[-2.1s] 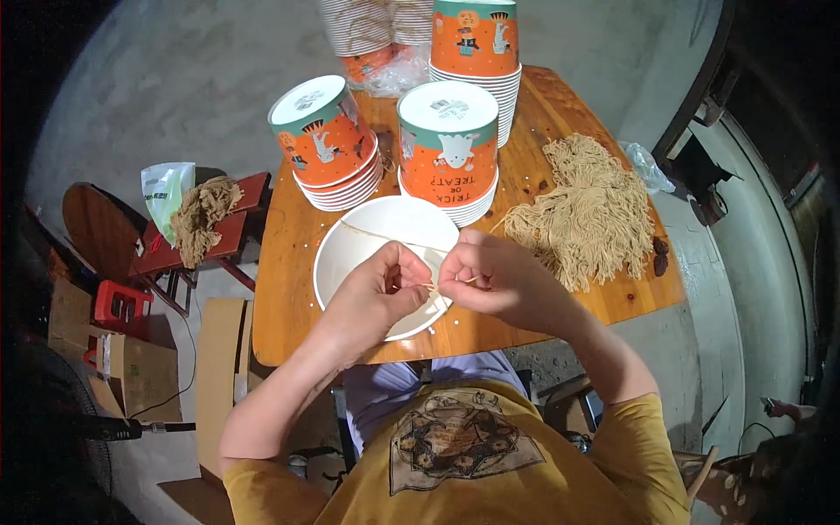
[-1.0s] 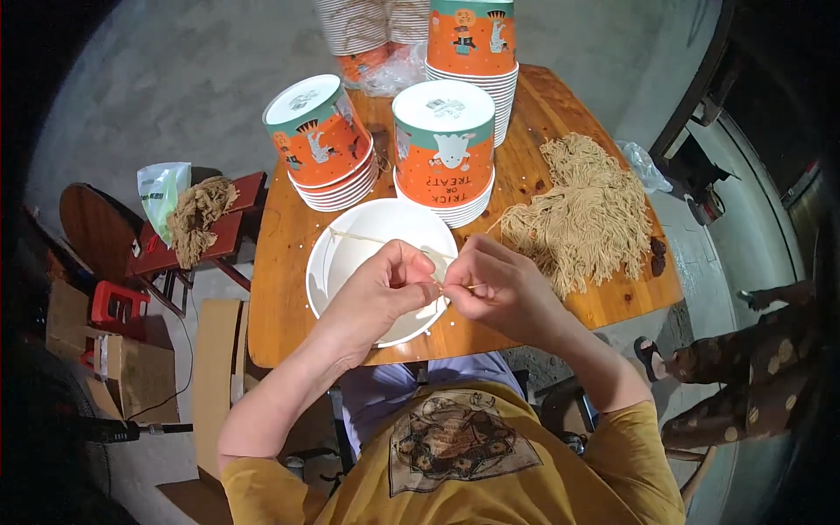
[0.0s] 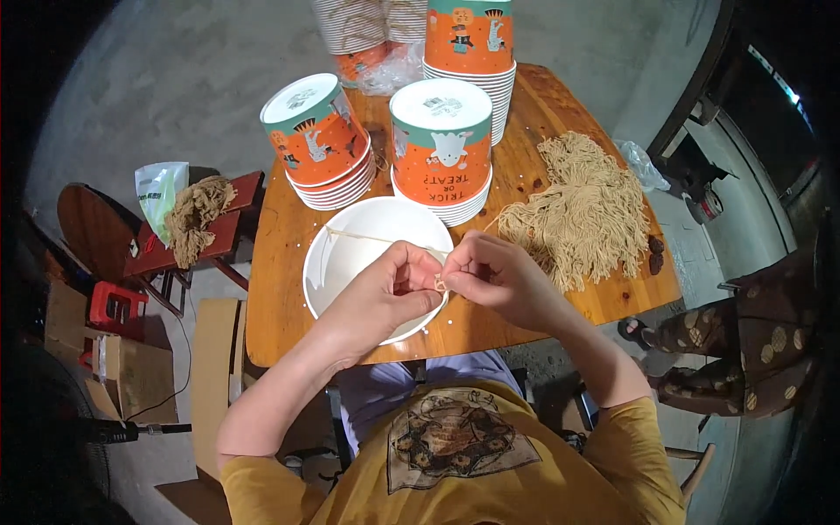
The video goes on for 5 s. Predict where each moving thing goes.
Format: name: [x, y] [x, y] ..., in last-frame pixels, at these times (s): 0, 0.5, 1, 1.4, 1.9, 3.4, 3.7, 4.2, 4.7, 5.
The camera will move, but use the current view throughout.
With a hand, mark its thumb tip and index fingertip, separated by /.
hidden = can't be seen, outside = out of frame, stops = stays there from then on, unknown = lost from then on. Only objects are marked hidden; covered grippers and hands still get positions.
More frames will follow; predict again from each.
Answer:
left hand: [442, 292]/[436, 275] [423, 293]/[423, 285] [425, 296]/[428, 293] [422, 295]/[425, 288] [417, 295]/[425, 286] [406, 289]/[407, 282] [406, 293]/[408, 282] [437, 299]/[430, 278] [432, 288]/[424, 294] [432, 286]/[428, 292]
right hand: [451, 281]/[457, 280] [452, 282]/[454, 279] [453, 280]/[451, 284] [450, 283]/[448, 285] [451, 288]/[454, 286] [455, 308]/[457, 290] [456, 298]/[458, 284] [453, 277]/[454, 279] [452, 287]/[454, 274] [449, 291]/[453, 271]

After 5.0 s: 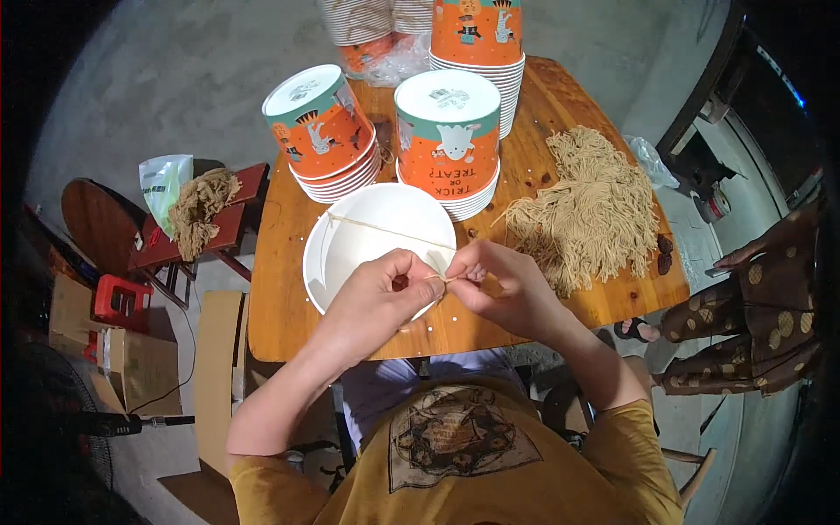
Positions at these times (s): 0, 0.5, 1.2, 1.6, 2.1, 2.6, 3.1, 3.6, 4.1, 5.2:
orange Halloween paper bucket: [378, 252] [376, 252] [364, 256] [339, 276] [341, 261] [318, 275] [337, 277] [338, 254] [323, 257] [292, 97]
piece of tan twine: [420, 240] [419, 241] [417, 236] [409, 247] [413, 245] [400, 244] [377, 229] [403, 218] [389, 201] hidden
left hand: [435, 283]/[431, 289] [432, 283]/[430, 293] [418, 293]/[407, 290] [410, 306]/[410, 289] [405, 285]/[384, 247] [357, 322]/[347, 306] [375, 276]/[375, 280] [383, 301]/[377, 294] [379, 318]/[374, 311] [301, 132]/[258, 103]
right hand: [453, 289]/[457, 268] [464, 276]/[461, 276] [450, 292]/[451, 281] [449, 304]/[455, 294] [426, 281]/[430, 278] [412, 279]/[412, 275] [384, 261]/[377, 252] [411, 207]/[403, 206] [398, 195]/[394, 184] [330, 42]/[346, 56]

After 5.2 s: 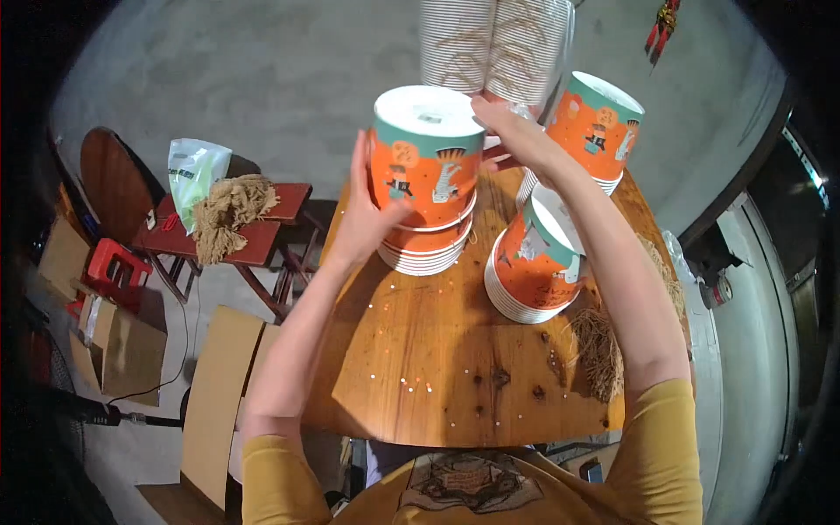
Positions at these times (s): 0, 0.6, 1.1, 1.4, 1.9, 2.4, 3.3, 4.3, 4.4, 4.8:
orange Halloween paper bucket: [425, 157] [425, 163] [431, 163] [441, 167] stops
orange Halloween paper bucket: [541, 252] [548, 243] [556, 252] [560, 247] [540, 227] [681, 252] [457, 336] [462, 344] stops
piece of tan twine: hidden hidden hidden hidden hidden hidden [567, 335] [555, 413] [556, 414] [538, 396]
left hand: [413, 195]/[358, 134] [426, 225]/[369, 170] [436, 223]/[375, 174] [445, 250]/[395, 195] [532, 297]/[468, 237] [542, 354]/[514, 284] [457, 392]/[470, 364] [458, 453]/[459, 447] [460, 452]/[461, 445] [499, 416]/[503, 407]
right hand: [475, 103]/[469, 116] [560, 248]/[569, 231] [571, 249]/[578, 237] [570, 235]/[579, 219] [560, 236]/[567, 220] [726, 314]/[726, 311] [579, 323]/[580, 321] [491, 452]/[495, 443] [484, 451]/[490, 436] [546, 403]/[548, 399]

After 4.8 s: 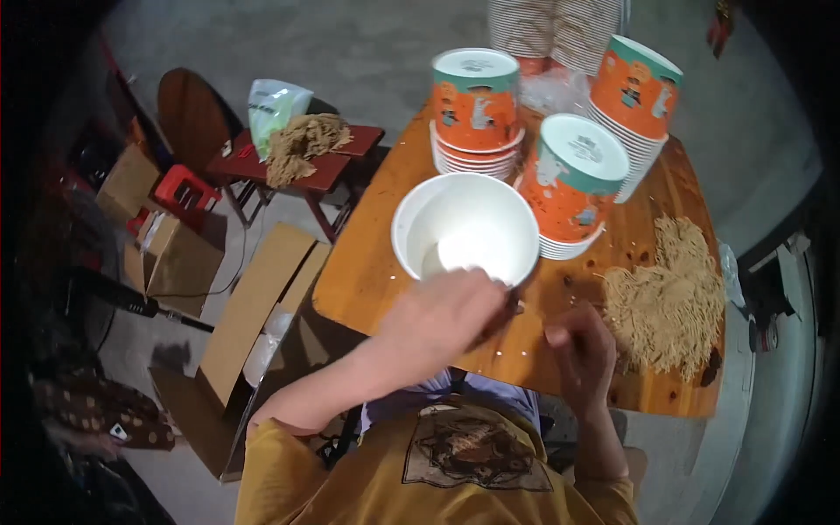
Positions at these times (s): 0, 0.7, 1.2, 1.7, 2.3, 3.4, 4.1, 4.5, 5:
orange Halloween paper bucket: [466, 236] [433, 238] [428, 237] [439, 242] [444, 246] [455, 246] [470, 238] [476, 239] [483, 241]
piece of tan twine: [538, 320] [510, 277] [559, 320] [556, 295] [480, 296] [517, 301] [525, 297] [529, 297] [531, 297]
left hand: [489, 318]/[492, 305] [418, 253]/[427, 230] [414, 265]/[415, 239] [430, 280]/[441, 257] [445, 287]/[460, 267] [494, 281]/[502, 282] [511, 253]/[509, 258] [514, 243]/[512, 251] [532, 273]/[537, 249]
right hand: [545, 329]/[549, 328] [518, 289]/[514, 285] [476, 293]/[479, 286] [471, 298]/[474, 291] [492, 308]/[496, 300] [498, 297]/[509, 289] [534, 316]/[543, 312] [535, 316]/[542, 311] [543, 307]/[544, 305]

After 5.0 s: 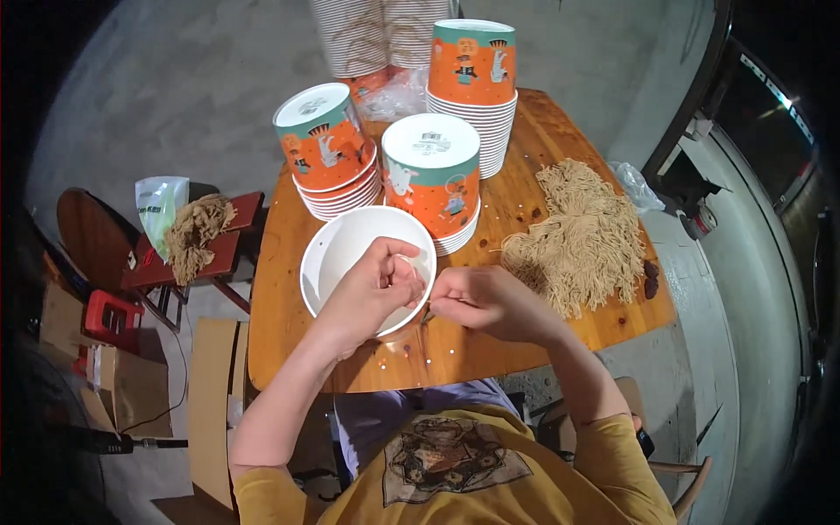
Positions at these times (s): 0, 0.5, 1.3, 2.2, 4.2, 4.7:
piece of tan twine: [428, 302] [433, 277] [446, 264] [419, 300] [447, 285] [447, 284]
left hand: [419, 281]/[417, 257] [422, 281]/[420, 267] [429, 279]/[432, 285] [435, 281]/[435, 276] [426, 288]/[423, 271] [430, 287]/[429, 258]
right hand: [441, 307]/[444, 304] [442, 283]/[447, 281] [461, 261]/[461, 250] [440, 309]/[441, 298] [448, 295]/[456, 288] [448, 290]/[452, 280]

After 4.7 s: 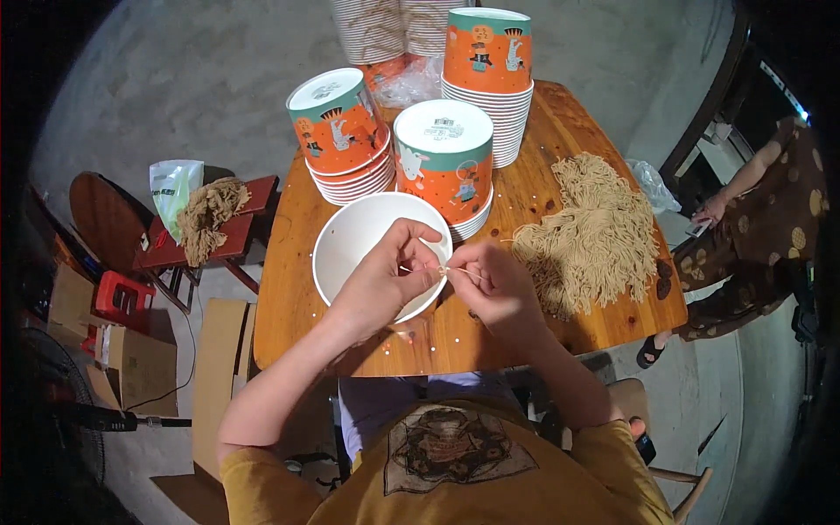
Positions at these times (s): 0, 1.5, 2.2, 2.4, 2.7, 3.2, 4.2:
left hand: [437, 273]/[437, 243] [436, 274]/[437, 254] [431, 274]/[425, 271] stops

